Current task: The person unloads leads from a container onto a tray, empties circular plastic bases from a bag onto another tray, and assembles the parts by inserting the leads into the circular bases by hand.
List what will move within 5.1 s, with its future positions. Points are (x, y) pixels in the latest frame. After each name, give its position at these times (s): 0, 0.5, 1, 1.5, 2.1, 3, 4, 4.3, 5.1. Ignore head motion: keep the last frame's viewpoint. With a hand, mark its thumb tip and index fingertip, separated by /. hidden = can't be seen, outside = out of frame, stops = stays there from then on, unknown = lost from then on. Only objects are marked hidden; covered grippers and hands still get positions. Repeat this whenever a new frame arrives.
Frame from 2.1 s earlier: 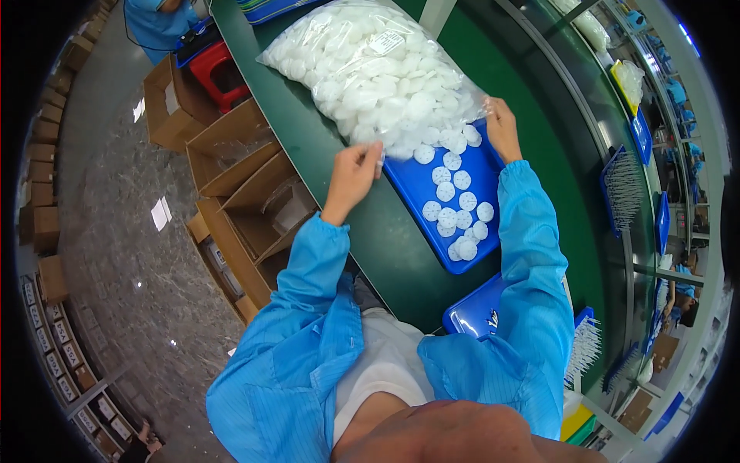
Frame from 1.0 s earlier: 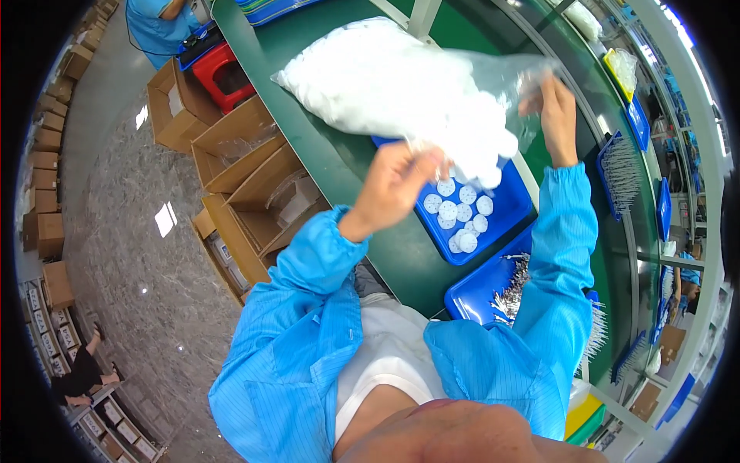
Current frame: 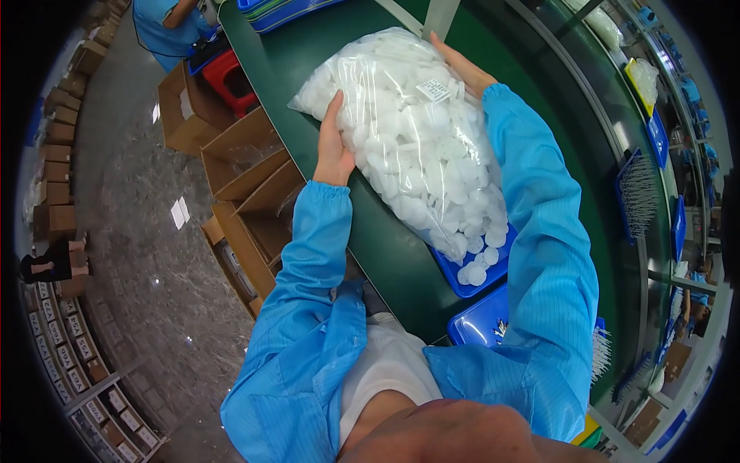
clear bag of white plastic discs: (410, 130) (443, 118) (444, 133) (458, 131) (448, 130) (437, 134) (436, 118) (442, 116) (448, 98)
left hand: (339, 92)/(354, 87) (381, 82)/(390, 66) (394, 102)/(393, 83) (394, 75)/(417, 67) (373, 80)/(414, 74) (361, 108)/(392, 104) (383, 66)/(404, 65) (393, 89)/(408, 93) (387, 68)/(400, 69)
right hand: (427, 36)/(426, 45) (505, 21)/(471, 39) (494, 48)/(467, 55) (499, 55)/(478, 67) (523, 62)/(477, 74) (513, 93)/(498, 95) (502, 51)/(477, 62) (487, 95)/(482, 105) (506, 74)/(489, 74)

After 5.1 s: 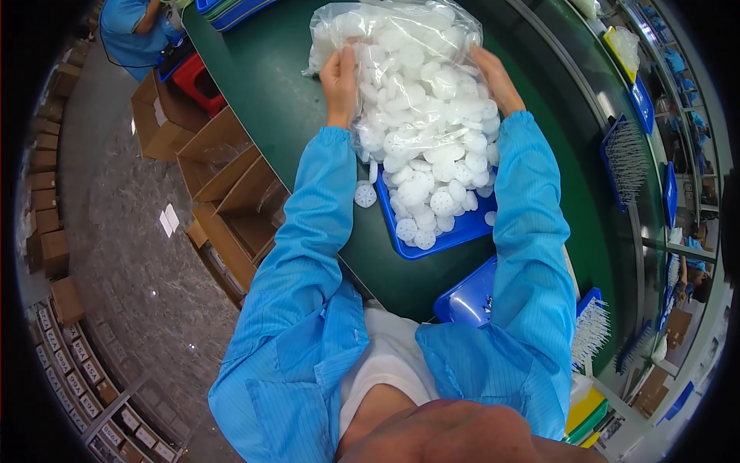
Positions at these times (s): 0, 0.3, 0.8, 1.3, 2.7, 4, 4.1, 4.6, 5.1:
clear bag of white plastic discs: (410, 72) (403, 68) (393, 64) (390, 57) (372, 27) (370, 57) stops
handful of white plastic discs: hidden hidden hidden hidden (359, 188) (359, 188) (359, 188) (366, 177) (338, 165)
left hand: (342, 49)/(357, 49) (340, 62)/(355, 69) (333, 72)/(340, 70) (331, 63)/(333, 70) (354, 41)/(344, 39) (383, 188)/(354, 124) (384, 206)/(360, 134) (377, 176)/(381, 139) (347, 162)/(347, 140)
right hand: (470, 41)/(452, 44) (450, 47)/(441, 56) (433, 40)/(433, 49) (431, 48)/(433, 53) (405, 33)/(414, 46) (489, 131)/(495, 100) (489, 182)/(498, 146) (478, 205)/(494, 175) (518, 240)/(532, 212)

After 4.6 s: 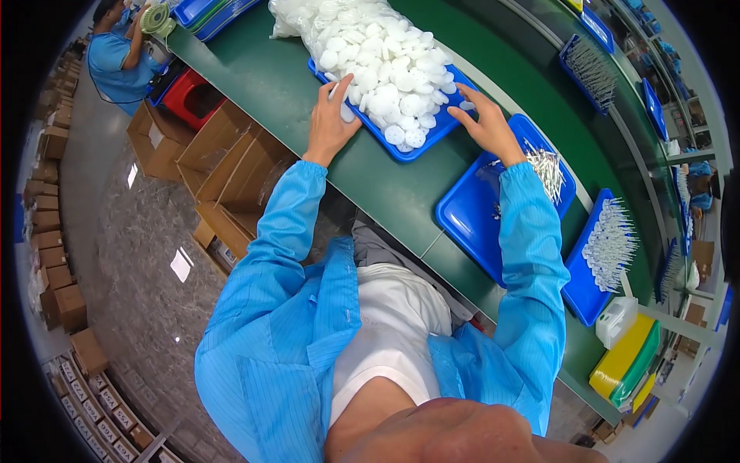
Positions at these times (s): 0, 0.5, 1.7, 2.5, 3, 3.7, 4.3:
clear bag of white plastic discs: (330, 14) (330, 14) (330, 14) (330, 14) (329, 9) (316, 24) (313, 22)
handful of white plastic discs: (343, 106) (318, 104) (476, 235) (472, 222) stops
white plastic disc: hidden (341, 131) (341, 131) (358, 125) hidden hidden hidden
left hand: (357, 116)/(351, 79) (327, 106)/(323, 86) (465, 262)/(486, 231) (360, 138)/(355, 119) outside (262, 32)/(262, 44) (240, 41)/(244, 44)
right hand: (450, 112)/(458, 86) (499, 130)/(503, 105) (491, 237)/(494, 233) (503, 136)/(503, 131) (464, 79)/(463, 76) (457, 69)/(456, 65) (443, 41)/(445, 42)

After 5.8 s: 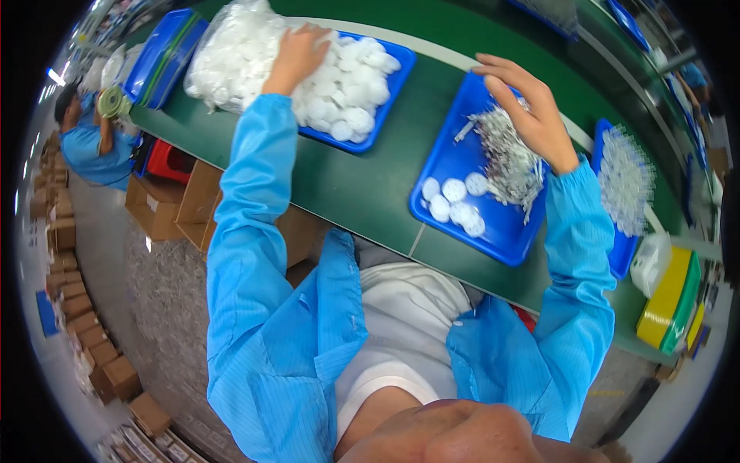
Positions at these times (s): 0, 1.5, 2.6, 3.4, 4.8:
thin white lead: hidden (520, 207) (510, 212) (501, 184) (504, 186)
left hand: (329, 43)/(329, 29) (482, 177)/(495, 158) (480, 163)/(485, 147) (481, 176)/(488, 157) (482, 189)/(496, 179)
right hand: (485, 91)/(477, 75) (523, 213)/(523, 203) (514, 224)/(514, 205) (506, 195)/(506, 185) (506, 199)/(511, 189)

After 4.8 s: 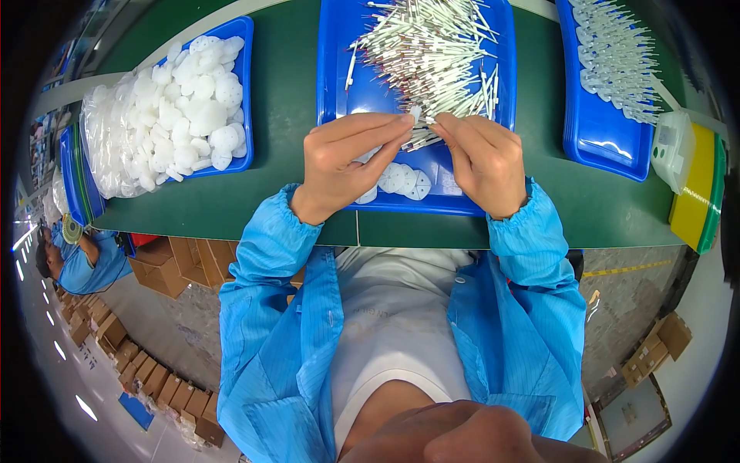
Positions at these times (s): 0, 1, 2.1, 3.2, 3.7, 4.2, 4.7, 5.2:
white plastic disc: (415, 115) (415, 129) (383, 95) (407, 102) (415, 106) (421, 117) stops
thin white lead: (430, 120) (437, 140) (384, 113) (417, 138) (420, 143) (423, 160) (437, 151) (434, 153)
thin white lead: hidden hidden (432, 139) (432, 114) (431, 117) (437, 123) (440, 130) (442, 131)
left hand: (401, 139)/(408, 120) (412, 157)/(413, 130) (375, 112)/(373, 78) (390, 123)/(393, 98) (393, 125)/(401, 109) (399, 140)/(412, 123) (406, 144)/(413, 116) (406, 150)/(413, 120)
right hand: (441, 135)/(440, 121) (434, 149)/(433, 130) (439, 147)/(442, 138) (438, 129)/(440, 116) (439, 129)/(440, 119) (448, 138)/(447, 124) (440, 140)/(441, 125) (442, 140)/(441, 125)

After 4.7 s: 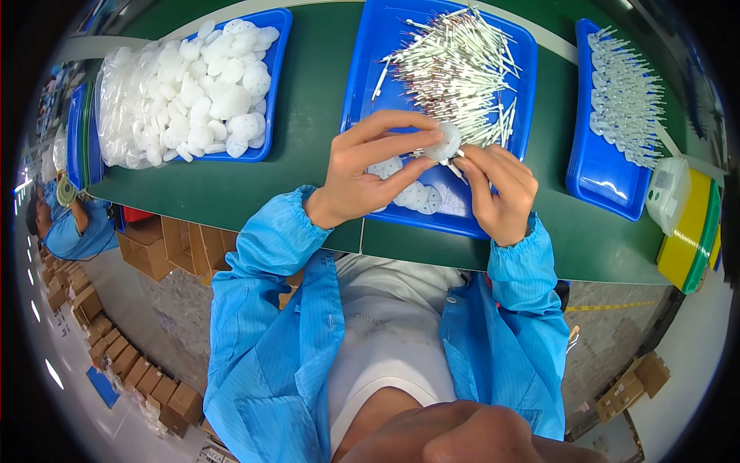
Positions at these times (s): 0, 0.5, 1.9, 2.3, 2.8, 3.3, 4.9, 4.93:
white plastic disc: (442, 141) (443, 142) (420, 119) (432, 125) (432, 122) (444, 131) (440, 141) (438, 140)
thin white lead: (456, 171) (452, 173) (425, 151) (432, 153) (433, 155) (437, 173) (453, 170) (452, 170)
thin white lead: (459, 152) (462, 153) (422, 146) (436, 152) (437, 155) (441, 172) (457, 169) (455, 168)
thin white lead: hidden hidden (454, 170) (454, 138) (452, 136) (453, 141) (458, 150) (455, 150)
left hand: (426, 160)/(439, 134) (425, 165)/(439, 138) (408, 133)/(418, 101) (417, 141)/(427, 110) (415, 140)/(423, 112) (419, 147)/(432, 129) (434, 165)/(444, 138) (433, 161)/(438, 136)
right hand: (458, 161)/(461, 147) (459, 162)/(461, 147) (469, 174)/(471, 166) (465, 155)/(466, 128) (459, 153)/(462, 138) (464, 154)/(465, 145) (462, 161)/(463, 148) (458, 162)/(460, 148)

